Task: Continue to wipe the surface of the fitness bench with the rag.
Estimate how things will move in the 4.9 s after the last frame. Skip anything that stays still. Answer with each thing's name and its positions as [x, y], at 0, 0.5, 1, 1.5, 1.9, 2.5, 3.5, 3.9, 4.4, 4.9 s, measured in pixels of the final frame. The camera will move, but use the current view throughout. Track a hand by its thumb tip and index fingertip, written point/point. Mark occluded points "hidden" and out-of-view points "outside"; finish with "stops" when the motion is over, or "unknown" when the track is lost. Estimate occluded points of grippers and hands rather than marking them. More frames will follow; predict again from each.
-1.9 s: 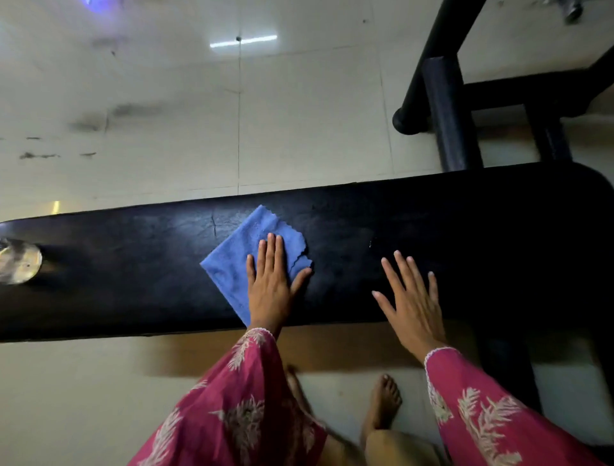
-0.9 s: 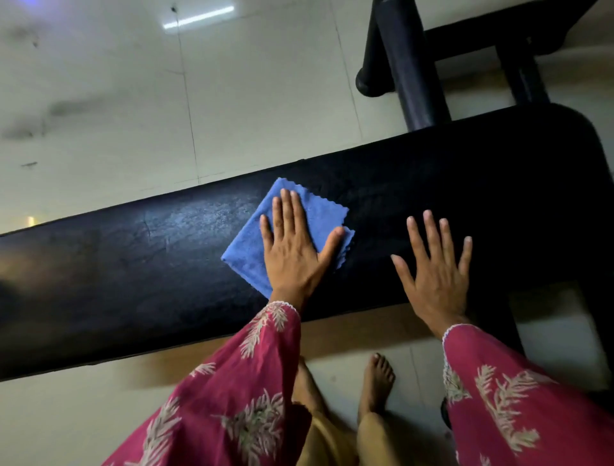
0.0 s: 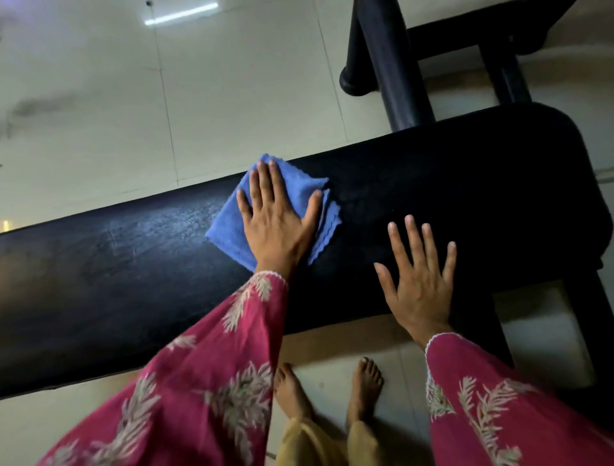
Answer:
blue cleaning rag: [272, 214] [272, 222] [271, 242] [302, 258] [337, 244] [349, 197] [376, 198] [358, 221] [358, 240] [362, 241]
left hand: [316, 193]/[268, 163] [317, 218]/[275, 174] [315, 251]/[283, 204] [350, 275]/[324, 226] [395, 244]/[356, 202] [417, 196]/[378, 152] [451, 201]/[410, 154] [412, 216]/[375, 173] [414, 246]/[382, 201] [273, 222]/[246, 197]
right hand: [379, 258]/[395, 224] [378, 258]/[395, 224] [380, 258]/[396, 224] [386, 261]/[400, 226] [457, 242]/[477, 206] [454, 243]/[474, 206] [456, 241]/[477, 205] [456, 241]/[477, 204] [459, 241]/[476, 206] [300, 236]/[324, 203]

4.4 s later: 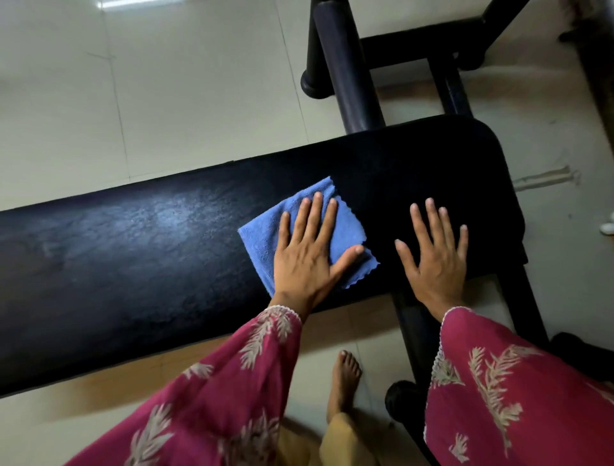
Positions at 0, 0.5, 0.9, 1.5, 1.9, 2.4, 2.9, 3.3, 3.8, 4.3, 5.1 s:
blue cleaning rag: [307, 238] [311, 239] [331, 219] [388, 191] [383, 183] [386, 163] [392, 167] [406, 190] [441, 208] [474, 219] [465, 172]
left hand: [358, 244]/[330, 201] [222, 220]/[195, 195] [225, 221]/[194, 194] [322, 193]/[297, 162] [320, 195]/[296, 164] [321, 194]/[297, 164] [321, 194]/[297, 165] [320, 195]/[296, 164] [364, 191]/[344, 159] [370, 195]/[347, 161] [373, 195]/[347, 162]
right hand: [399, 239]/[415, 206] [250, 234]/[275, 202] [276, 234]/[295, 196] [342, 195]/[358, 158] [334, 188]/[342, 154] [347, 152]/[355, 121] [342, 181]/[357, 149] [365, 201]/[377, 168] [399, 219]/[416, 185] [428, 225]/[453, 196] [421, 173]/[439, 139]

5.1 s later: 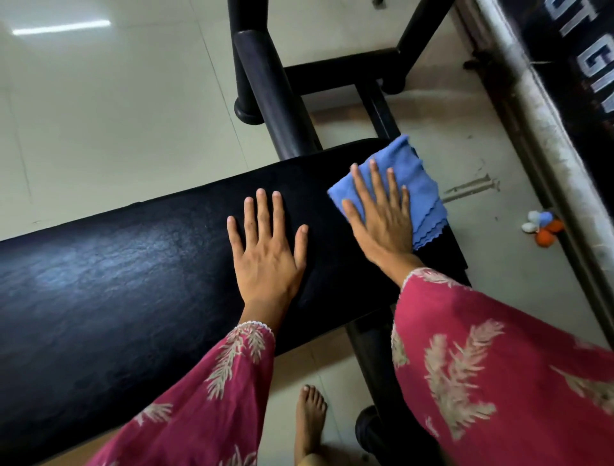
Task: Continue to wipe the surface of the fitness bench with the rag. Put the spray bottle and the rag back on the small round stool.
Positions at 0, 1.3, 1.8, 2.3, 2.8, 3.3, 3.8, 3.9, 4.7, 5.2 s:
blue cleaning rag: [390, 195] [349, 190] [350, 220] [370, 231] [379, 242] [358, 259] [341, 273] [323, 280] hidden outside
left hand: [301, 227]/[271, 193] [241, 235]/[209, 205] [245, 236]/[213, 206] [245, 236]/[213, 206] [243, 235]/[211, 204] [238, 243]/[213, 207] [204, 268]/[194, 249] [162, 291]/[158, 277] unknown
right hand: [348, 199]/[361, 163] [308, 204]/[303, 169] [307, 233]/[315, 197] [330, 243]/[350, 210] [328, 258]/[353, 223] [380, 242]/[429, 231] [323, 263]/[337, 263] [306, 270]/[318, 262] unknown

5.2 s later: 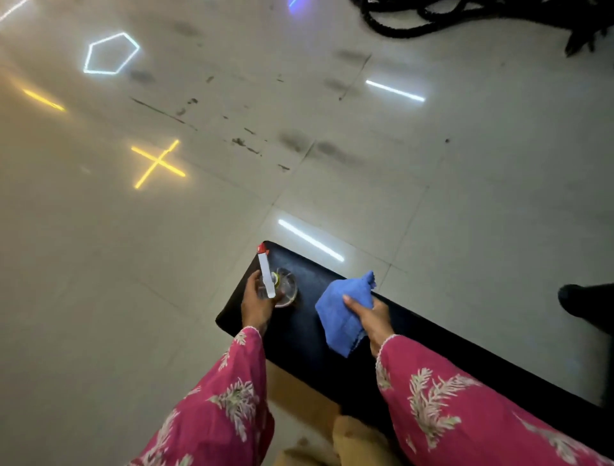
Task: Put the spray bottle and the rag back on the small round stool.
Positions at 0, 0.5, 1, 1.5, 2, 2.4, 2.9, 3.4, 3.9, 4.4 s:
blue cleaning rag: [344, 312] [352, 306] outside outside outside outside outside outside outside outside
clear spray bottle with white and red nozzle: [275, 284] [289, 263] [379, 448] outside outside outside outside outside outside outside
left hand: [284, 293]/[265, 275] [295, 273]/[292, 260] [371, 458]/[388, 419] outside outside outside outside outside outside unknown
right hand: [344, 295]/[348, 297] [355, 292]/[360, 297] outside outside outside outside outside outside outside unknown

